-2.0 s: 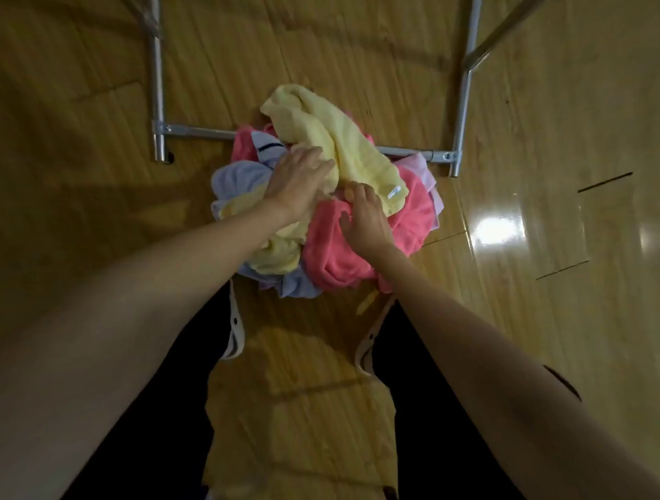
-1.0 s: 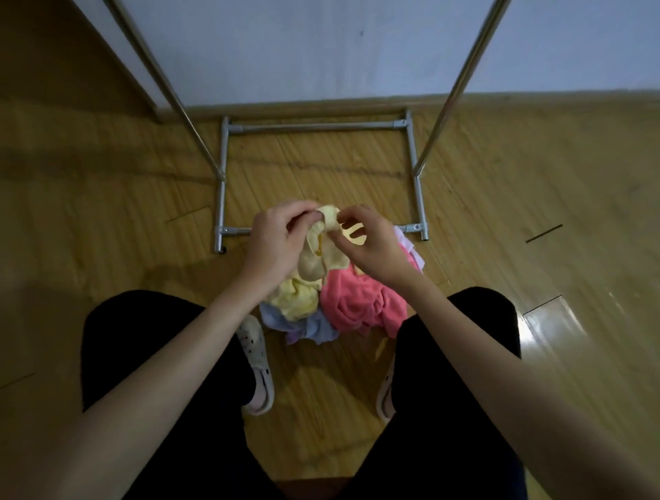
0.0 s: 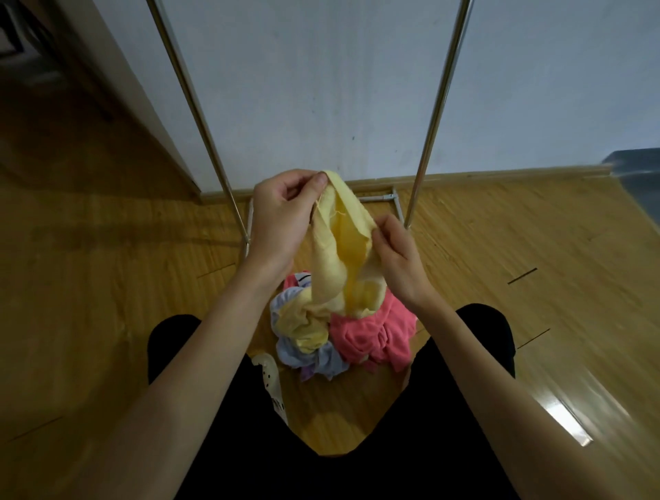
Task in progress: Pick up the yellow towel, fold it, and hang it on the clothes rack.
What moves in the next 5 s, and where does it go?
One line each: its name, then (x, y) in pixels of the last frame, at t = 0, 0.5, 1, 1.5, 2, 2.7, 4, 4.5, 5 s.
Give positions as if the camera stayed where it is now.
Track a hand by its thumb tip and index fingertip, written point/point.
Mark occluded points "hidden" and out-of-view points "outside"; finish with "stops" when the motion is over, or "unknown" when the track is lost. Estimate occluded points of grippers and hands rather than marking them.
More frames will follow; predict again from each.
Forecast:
yellow towel: (344, 247) (336, 260) (325, 261) (333, 271) (335, 244) (349, 218) (359, 210) (367, 205) (334, 208)
left hand: (321, 177)/(329, 176) (305, 185)/(314, 191) (307, 184)/(317, 190) (332, 201)/(340, 205) (289, 155)/(297, 162) (280, 150)/(264, 155) (284, 125)/(345, 140) (361, 130)/(342, 126) (372, 52)/(350, 71)
right hand: (371, 228)/(365, 238) (378, 259)/(377, 246) (355, 294)/(339, 295) (338, 272)/(332, 287) (349, 257)/(343, 246) (407, 146)/(423, 150) (438, 36)/(415, 39) (421, 39)/(402, 33) (404, 31)/(387, 39)

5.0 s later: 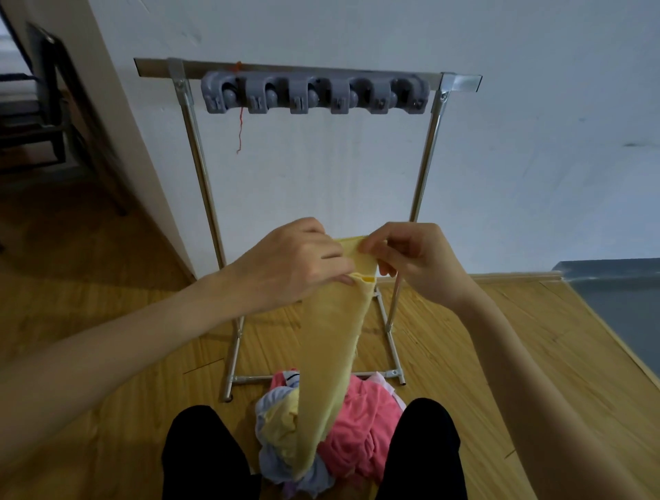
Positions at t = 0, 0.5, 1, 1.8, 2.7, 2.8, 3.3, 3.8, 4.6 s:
yellow towel: (330, 350) (326, 352) (340, 329) (341, 330) (353, 315) (349, 328) (322, 311) (330, 317) (386, 252)
left hand: (356, 271)/(343, 269) (351, 246)/(334, 250) (324, 255)/(317, 249) (338, 193)/(325, 188) (338, 358)/(332, 349) (334, 355)/(327, 348) (354, 295)/(349, 301) (354, 299)/(341, 304) (341, 226)/(351, 243)
right hand: (375, 247)/(365, 253) (355, 260)/(349, 251) (372, 247)/(367, 252) (373, 215)/(360, 212) (429, 228)/(422, 243) (450, 262)/(447, 266) (392, 355)/(403, 338) (359, 310)/(360, 318) (442, 244)/(417, 251)

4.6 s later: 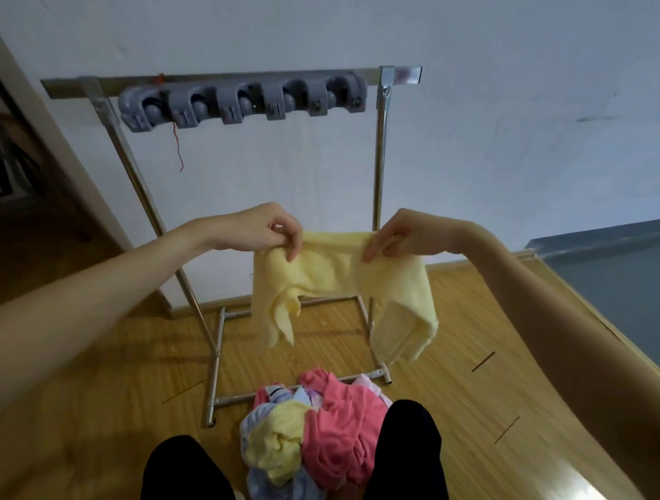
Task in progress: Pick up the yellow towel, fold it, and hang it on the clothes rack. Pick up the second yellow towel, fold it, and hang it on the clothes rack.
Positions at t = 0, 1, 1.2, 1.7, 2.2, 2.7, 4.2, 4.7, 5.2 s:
yellow towel: (335, 264) (380, 66) (381, 83) (361, 133) (359, 172) (340, 181) stops
yellow towel: (278, 439) (278, 439) (278, 439) (278, 439) (278, 439) (278, 439) (275, 423) (284, 390) (286, 399)
left hand: (282, 243)/(291, 261) (330, 105)/(338, 94) (333, 124)/(341, 112) (328, 159)/(341, 134) (337, 230)/(342, 218) (287, 369)/(289, 357) (268, 401)/(267, 406) (273, 379)/(262, 395) (235, 405)/(222, 415)
right hand: (390, 250)/(364, 260) (411, 104)/(397, 94) (405, 121)/(396, 110) (378, 150)/(375, 128) (374, 179)/(368, 154) (351, 351)/(343, 325) (281, 419)/(273, 401) (308, 352)/(310, 363) (360, 323)/(352, 333)

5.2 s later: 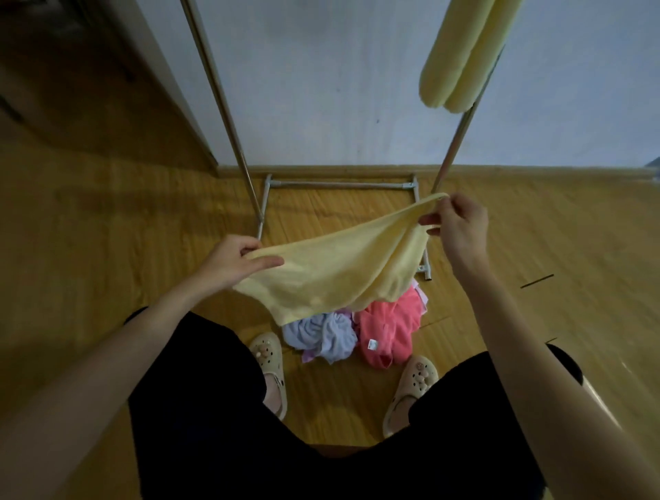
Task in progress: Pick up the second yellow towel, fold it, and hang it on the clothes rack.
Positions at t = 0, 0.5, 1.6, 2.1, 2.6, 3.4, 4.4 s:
yellow towel: (340, 266) (331, 251) (327, 236) (344, 232) (352, 258) (324, 275) (321, 291)
left hand: (284, 261)/(271, 267) (341, 147)/(342, 159) (273, 226)/(296, 203) (304, 227)/(305, 223) (290, 183)/(298, 200) (280, 140)/(296, 160) (267, 233)/(261, 241)
right hand: (444, 201)/(431, 211) (415, 227)/(406, 239) (312, 115)/(309, 139) (363, 105)/(349, 120) (439, 157)/(432, 166) (367, 257)/(343, 260) (377, 264)/(386, 260)

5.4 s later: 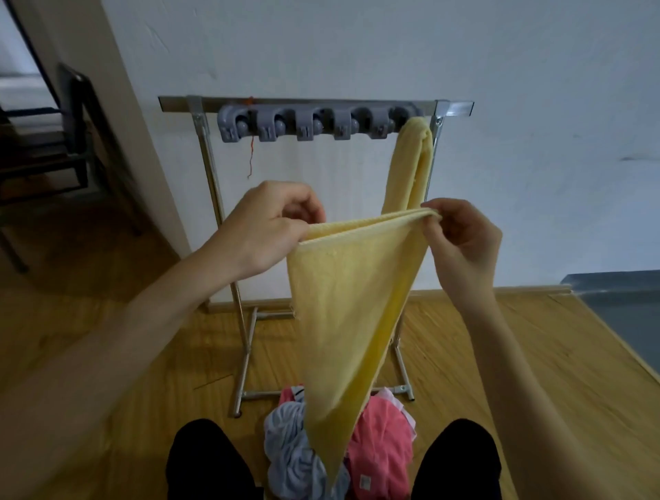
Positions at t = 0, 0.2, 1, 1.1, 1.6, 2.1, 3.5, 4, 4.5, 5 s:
yellow towel: (349, 320) (343, 345) (335, 381) (334, 388) (340, 380) (337, 380) (338, 299) (333, 346) (346, 338) (369, 322)
left hand: (309, 228)/(330, 226) (325, 267)/(360, 249) (327, 350)/(333, 351) (323, 351)/(326, 352) (353, 304)/(353, 304) (353, 284)/(345, 290) (328, 363)/(321, 353) (339, 321)/(337, 326) (364, 310)/(360, 316) (348, 312)/(349, 301)
right hand: (428, 218)/(421, 210) (400, 235)/(392, 227) (370, 279)/(359, 269) (368, 283)/(359, 273) (373, 291)/(369, 292) (370, 294)/(359, 285) (382, 196)/(373, 189) (397, 348)/(399, 341) (365, 337)/(349, 322) (411, 305)/(408, 315)

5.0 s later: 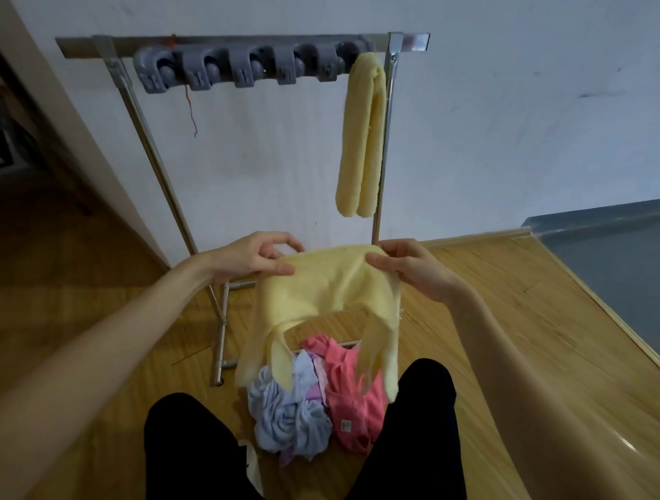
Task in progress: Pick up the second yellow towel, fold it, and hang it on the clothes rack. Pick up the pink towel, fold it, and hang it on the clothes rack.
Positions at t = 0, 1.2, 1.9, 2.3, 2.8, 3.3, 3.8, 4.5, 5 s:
yellow towel: (325, 280) (395, 25) (389, 39) (375, 55) (374, 62) (356, 102) (350, 131) (337, 177) (337, 177)
left hand: (300, 273)/(304, 261) (333, 45)/(340, 34) (340, 81)/(351, 64) (340, 95)/(345, 77) (349, 110)/(362, 84) (338, 192)/(341, 170) (350, 214)/(349, 186) (302, 323)/(312, 289) (288, 394)/(290, 369)
right hand: (365, 259)/(366, 269) (436, 39)/(420, 23) (419, 87)/(403, 62) (405, 107)/(395, 83) (395, 110)/(387, 95) (382, 172)/(378, 160) (380, 205)/(373, 178) (376, 329)/(360, 301) (360, 394)/(352, 373)

